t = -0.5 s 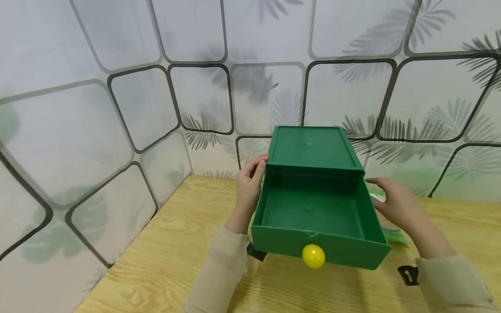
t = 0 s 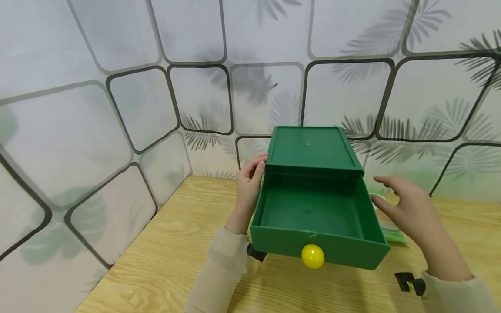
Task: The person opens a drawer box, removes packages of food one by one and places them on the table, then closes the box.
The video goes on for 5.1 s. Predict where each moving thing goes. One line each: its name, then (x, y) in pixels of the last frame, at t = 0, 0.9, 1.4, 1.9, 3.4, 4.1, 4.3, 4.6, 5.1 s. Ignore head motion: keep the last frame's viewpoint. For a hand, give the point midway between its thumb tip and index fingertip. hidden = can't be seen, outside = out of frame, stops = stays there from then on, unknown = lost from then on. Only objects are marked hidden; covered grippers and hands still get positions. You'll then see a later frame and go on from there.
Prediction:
green drawer with yellow knob: (315, 222) (315, 222) (315, 222) (315, 222) (313, 220) (313, 211) (313, 207) (314, 204) (314, 198)
right hand: (372, 188) (384, 194) unknown

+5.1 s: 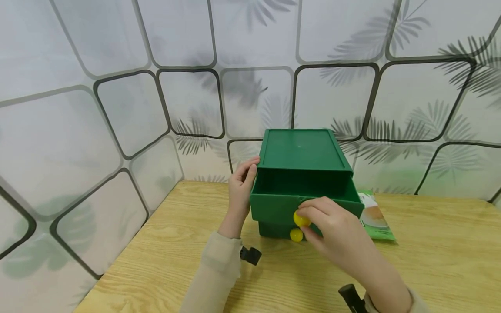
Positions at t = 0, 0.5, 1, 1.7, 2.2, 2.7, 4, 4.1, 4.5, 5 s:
green drawer with yellow knob: (305, 199) (305, 193) (305, 188) (305, 187) stops
right hand: (299, 224) (300, 211) (298, 203) (298, 198) (298, 197) (298, 195) (297, 203) (297, 206) (297, 215) (298, 214)

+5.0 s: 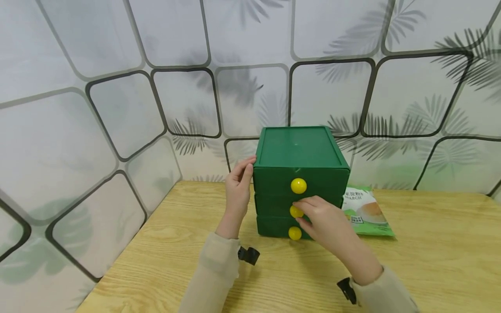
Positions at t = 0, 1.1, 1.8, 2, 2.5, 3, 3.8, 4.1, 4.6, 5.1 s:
right hand: (295, 213) (294, 215) (292, 216) (293, 216) (294, 217) (294, 220) (295, 223) (295, 225) (295, 230) (295, 234)

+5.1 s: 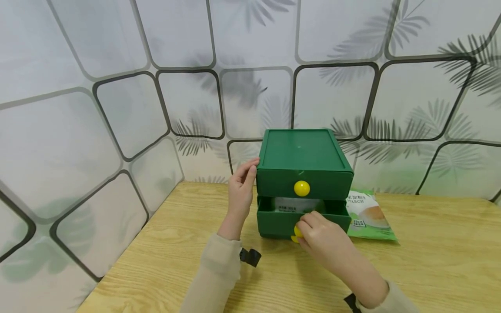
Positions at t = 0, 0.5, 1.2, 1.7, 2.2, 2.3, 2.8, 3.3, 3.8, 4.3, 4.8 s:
green drawer with yellow knob: (302, 219) (302, 221) (303, 222) (303, 224) (303, 224) (303, 224) (303, 226) (303, 226) (304, 228) (304, 231) (304, 233)
right hand: (298, 236) (298, 239) (298, 242) (298, 244) (298, 246) (297, 246) (298, 247) (297, 249) (297, 253) (298, 259) (299, 263)

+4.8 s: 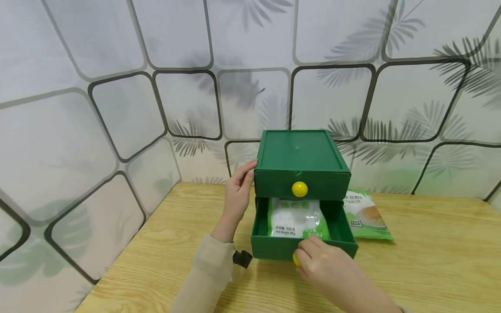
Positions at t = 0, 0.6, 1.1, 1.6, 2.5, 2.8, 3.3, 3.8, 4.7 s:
green drawer with yellow knob: (302, 234) (303, 238) (303, 241) (303, 243) stops
right hand: (297, 264) (296, 273) (294, 276) (296, 281) (294, 282) (292, 285) (293, 289) (292, 283) (300, 255)

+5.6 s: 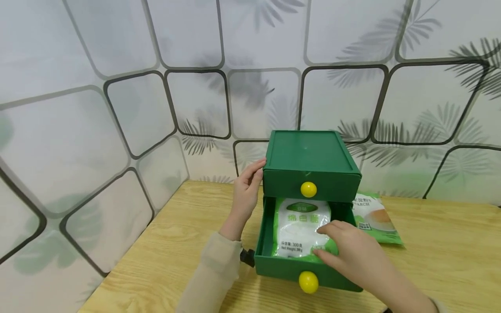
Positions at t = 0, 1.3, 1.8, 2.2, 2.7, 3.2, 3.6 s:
right hand: (315, 244) (317, 239) (311, 232) (312, 225) (318, 216) (322, 213) (317, 220)

